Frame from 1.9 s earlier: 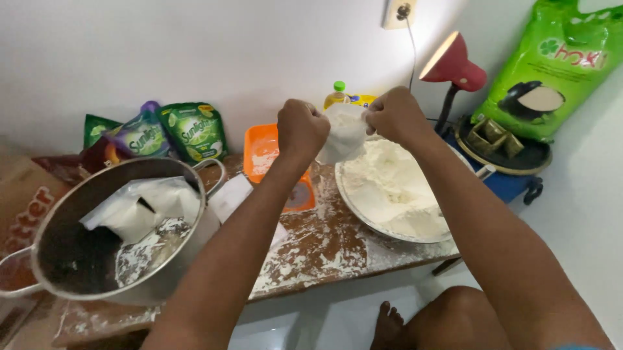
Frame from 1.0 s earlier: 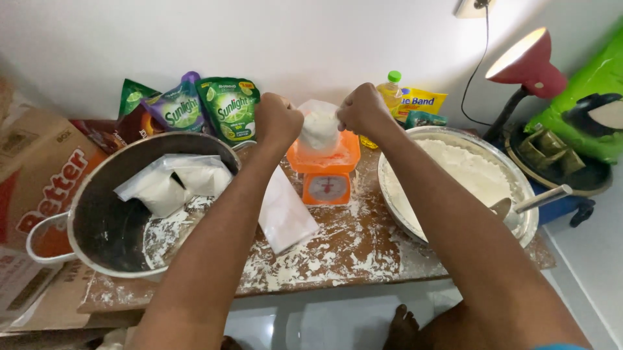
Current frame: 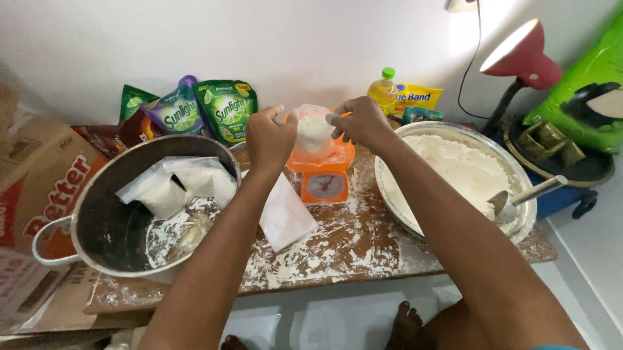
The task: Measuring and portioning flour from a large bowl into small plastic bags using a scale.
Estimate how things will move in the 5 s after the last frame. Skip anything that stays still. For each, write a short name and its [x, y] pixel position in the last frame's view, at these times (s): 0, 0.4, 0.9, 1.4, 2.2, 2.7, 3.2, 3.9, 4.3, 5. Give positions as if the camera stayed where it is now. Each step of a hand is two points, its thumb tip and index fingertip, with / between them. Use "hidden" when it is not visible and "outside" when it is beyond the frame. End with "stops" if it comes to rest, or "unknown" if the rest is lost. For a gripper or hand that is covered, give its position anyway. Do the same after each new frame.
small clear plastic bag of flour: [311, 133] [313, 133] [313, 133] [313, 133] [313, 133] [313, 133] [313, 133] [313, 133] [312, 134] [320, 113]
left hand: [294, 114]/[284, 108] [287, 191]/[296, 198] [302, 249]/[306, 270] [343, 242]/[339, 268] [344, 231]/[347, 253] [335, 227]/[339, 251] [342, 234]/[345, 256] [294, 164]/[301, 167] [292, 129]/[293, 140] [287, 105]/[296, 116]
right hand: [330, 118]/[333, 121] [371, 163]/[366, 153] [335, 295]/[332, 291] [337, 296]/[337, 289] [327, 286]/[327, 290] [320, 284]/[317, 285] [326, 286]/[327, 290] [357, 188]/[354, 189] [325, 121]/[336, 131] [344, 95]/[339, 111]

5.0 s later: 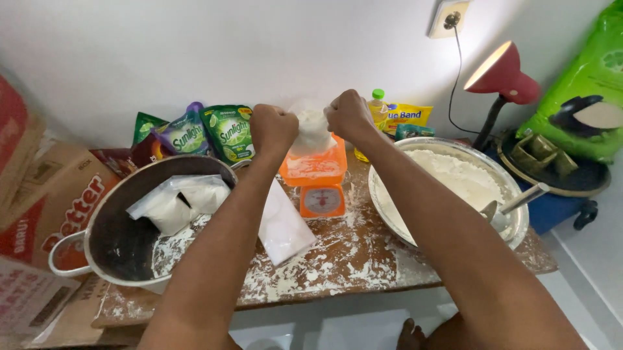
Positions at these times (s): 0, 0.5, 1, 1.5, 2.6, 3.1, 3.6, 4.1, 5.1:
small clear plastic bag of flour: [311, 129] [399, 125] [419, 196] [417, 204] [417, 205] [416, 203] [425, 208] [425, 212] [422, 206]
metal flour scoop: [503, 211] [503, 211] [503, 211] [495, 216] [489, 195] [494, 182] [472, 191] [456, 192] [490, 184]
left hand: [280, 122]/[288, 132] [374, 117]/[383, 125] [401, 185]/[403, 201] [400, 196]/[404, 208] [399, 196]/[402, 207] [397, 191]/[402, 201] [409, 193]/[415, 207] [409, 196]/[411, 211] [403, 198]/[405, 209]
right hand: [332, 112]/[328, 126] [426, 107]/[419, 125] [438, 187]/[436, 201] [482, 191]/[488, 195] [488, 178]/[497, 193] [502, 180]/[508, 185] [487, 180]/[478, 184] [455, 176]/[468, 179] [505, 176]/[494, 180]

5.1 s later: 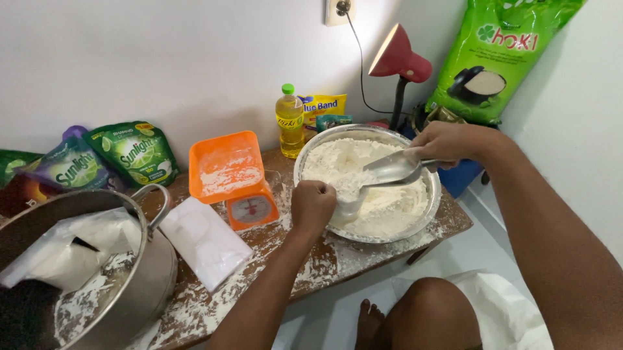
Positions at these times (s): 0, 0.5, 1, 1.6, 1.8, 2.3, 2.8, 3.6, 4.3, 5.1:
metal flour scoop: [399, 167] [413, 176] stops
left hand: [328, 193]/[332, 203] [327, 194]/[334, 204] [326, 192]/[332, 200] [329, 189]/[328, 199] [329, 183]/[326, 197] [325, 200]/[328, 198] [331, 194]/[329, 183] [328, 185]/[328, 186] [327, 181]/[329, 193] [343, 196]/[315, 170]
right hand: [412, 156]/[406, 161] [422, 173]/[421, 170] [372, 169]/[375, 179] [368, 179]/[367, 188] [366, 172]/[364, 185] [359, 173]/[356, 184] [354, 169]/[357, 178] [358, 183]/[359, 178] [360, 174]/[355, 171] [368, 184]/[364, 176]

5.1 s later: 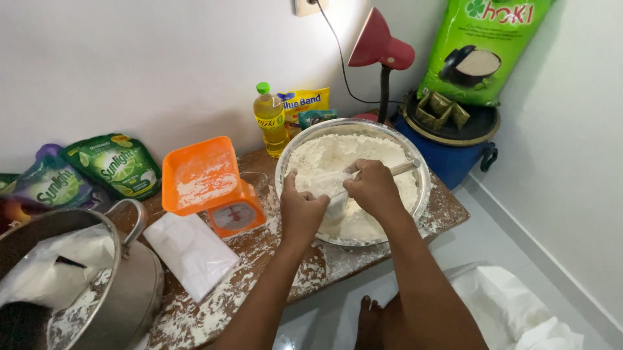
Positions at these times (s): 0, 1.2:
left hand: [323, 200]/[293, 173] [309, 182]/[309, 178]

